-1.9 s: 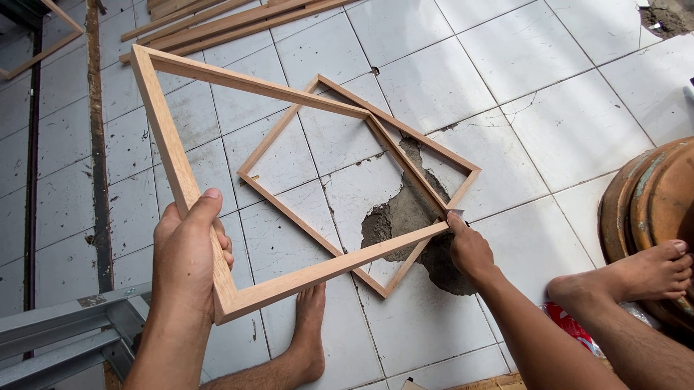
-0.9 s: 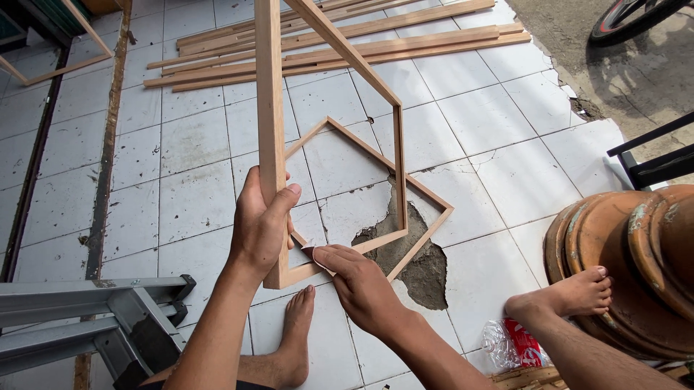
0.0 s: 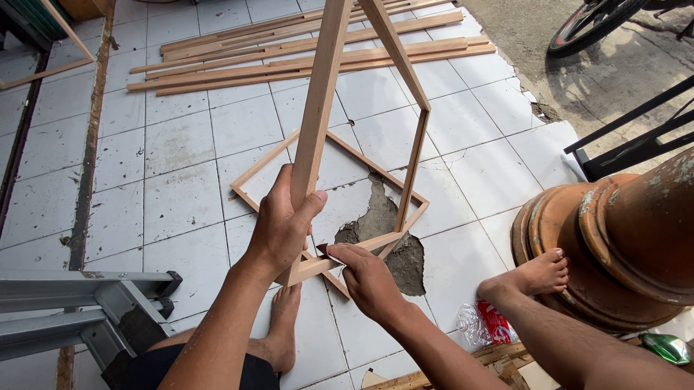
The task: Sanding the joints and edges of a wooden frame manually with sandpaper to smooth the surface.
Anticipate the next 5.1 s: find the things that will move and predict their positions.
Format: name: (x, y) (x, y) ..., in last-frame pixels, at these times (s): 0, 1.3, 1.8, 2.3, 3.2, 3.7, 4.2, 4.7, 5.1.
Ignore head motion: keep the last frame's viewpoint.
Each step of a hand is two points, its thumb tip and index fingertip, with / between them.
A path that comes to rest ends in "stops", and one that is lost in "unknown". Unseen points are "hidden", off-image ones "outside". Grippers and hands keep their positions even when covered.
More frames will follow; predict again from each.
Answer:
rectangular wooden frame: (361, 141) (360, 122) (364, 123) (369, 122) (323, 122) (318, 127) (345, 126) (347, 124) (331, 137)
small piece of sandpaper: (325, 250) (385, 233) (377, 231) (371, 228) (310, 201) (306, 224) (344, 237) (335, 242) (346, 229)
left hand: (321, 193)/(307, 195) (297, 154)/(295, 144) (303, 151)/(299, 142) (309, 150)/(299, 142) (286, 150)/(272, 143) (293, 161)/(274, 151) (328, 163)/(308, 146) (325, 166)/(313, 174) (303, 163)/(294, 168)
right hand: (354, 269)/(326, 251) (396, 243)/(381, 228) (392, 243)/(372, 227) (383, 240)/(369, 224) (322, 237)/(304, 210) (334, 255)/(305, 231) (360, 242)/(343, 244) (348, 251)/(336, 257) (376, 258)/(348, 231)

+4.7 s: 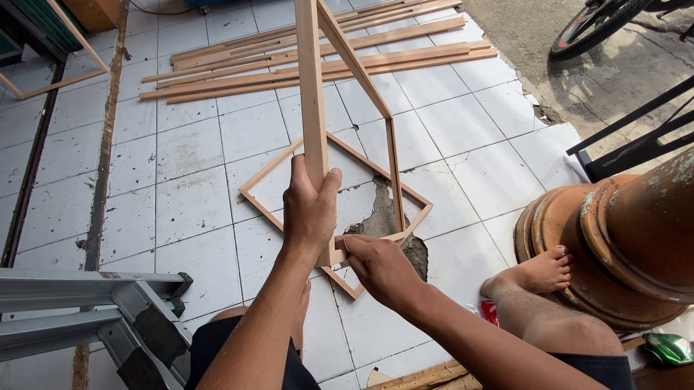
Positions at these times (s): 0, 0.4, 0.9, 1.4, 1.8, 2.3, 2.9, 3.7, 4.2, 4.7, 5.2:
rectangular wooden frame: (352, 132) (337, 144) (334, 149) (328, 150) (325, 152) (319, 151) (314, 157) (372, 139) (358, 139) (346, 131) (340, 134)
small piece of sandpaper: (342, 243) (352, 231) (356, 234) (355, 254) (360, 248) (350, 230) (369, 229) (373, 251) (392, 226) (379, 237) (377, 239)
left hand: (332, 171)/(321, 179) (312, 168)/(303, 173) (310, 173)/(302, 181) (307, 175)/(299, 179) (304, 175)/(296, 180) (306, 166)/(296, 172) (299, 169)/(290, 172) (332, 181)/(321, 165) (308, 161)/(303, 153) (297, 147)/(293, 140) (295, 143)/(291, 140)
right hand: (354, 251)/(343, 257) (381, 259)/(354, 232) (365, 276)/(347, 232) (352, 288)/(341, 245) (361, 277)/(347, 236) (368, 252)/(343, 225) (385, 265)/(367, 228) (350, 257)/(333, 248) (394, 262)/(389, 248) (397, 241)/(400, 247) (364, 272)/(369, 264)

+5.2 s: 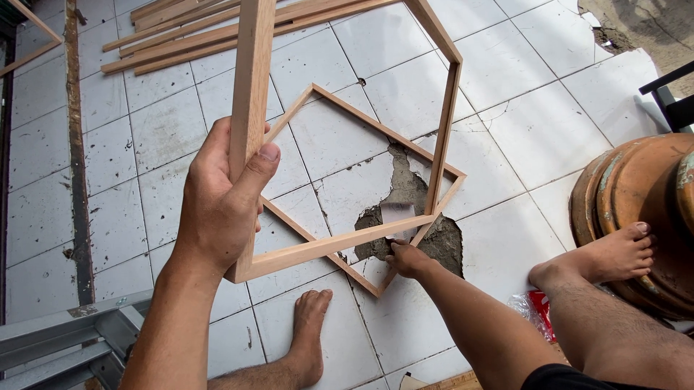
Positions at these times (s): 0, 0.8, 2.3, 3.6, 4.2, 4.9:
rectangular wooden frame: (342, 117) (353, 110) (359, 105) (310, 116) (315, 111) (324, 113)
small piece of sandpaper: (397, 218) (349, 216) (411, 209) (426, 206) (419, 209) (397, 204)
left hand: (271, 145)/(268, 133) (266, 143)/(263, 133) (275, 117)/(269, 114) (230, 130)/(226, 145) (237, 125)/(232, 142) (257, 133)/(245, 133)
right hand: (385, 257)/(390, 245) (382, 257)/(351, 220) (419, 236)/(416, 210) (422, 232)/(425, 211) (413, 240)/(419, 215) (403, 242)/(387, 213)

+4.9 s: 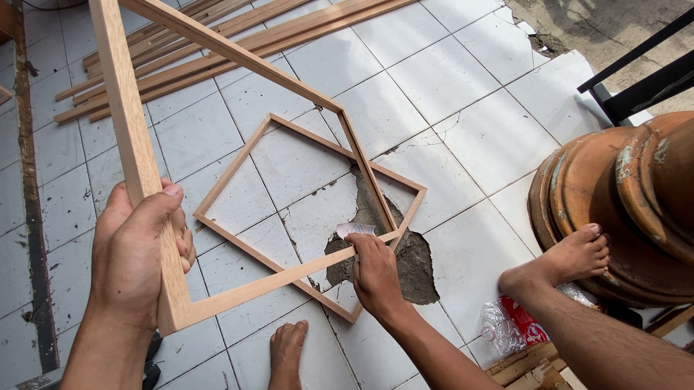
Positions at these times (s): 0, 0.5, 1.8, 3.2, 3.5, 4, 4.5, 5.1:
rectangular wooden frame: (249, 160) (243, 165) (224, 184) (214, 185) (211, 188) (222, 181) (267, 197) (213, 219)
small piece of sandpaper: (355, 230) (391, 226) (364, 234) (371, 233) (373, 233) (258, 274) (273, 307) (270, 301)
left hand: (176, 191)/(165, 191) (169, 194)/(162, 195) (148, 212)/(148, 220) (142, 217)/(143, 226) (140, 218)/(140, 227) (166, 229)/(164, 242) (218, 284)/(208, 242) (205, 253)/(190, 241)
right hand: (365, 268)/(346, 241) (388, 263)/(389, 229) (367, 270)/(363, 237) (370, 254)/(368, 236) (373, 255)/(368, 234) (295, 307)/(260, 280) (314, 345)/(261, 315) (294, 363)/(249, 300)

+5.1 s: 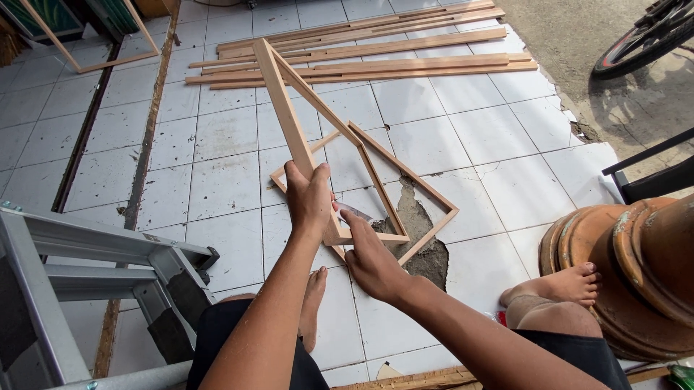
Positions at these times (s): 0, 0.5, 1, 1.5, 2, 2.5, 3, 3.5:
rectangular wooden frame: (334, 152) (328, 158) (344, 155) (374, 142) (373, 141) (393, 142) (353, 132) (368, 133)
small piece of sandpaper: (351, 212) (350, 203) (373, 219) (379, 231) (352, 225) (364, 231) hidden hidden
left hand: (326, 167)/(310, 163) (323, 168)/(304, 166) (329, 182)/(317, 174) (346, 187)/(334, 178) (342, 185)/(330, 180) (371, 185)/(361, 161) (246, 151)/(252, 128) (281, 200)/(323, 183)
right hand: (353, 257)/(337, 209) (355, 257)/(336, 197) (374, 254)/(366, 221) (368, 264)/(368, 230) (351, 268)/(330, 242) (364, 268)/(346, 230) (445, 226)/(446, 214) (448, 198)/(453, 199)

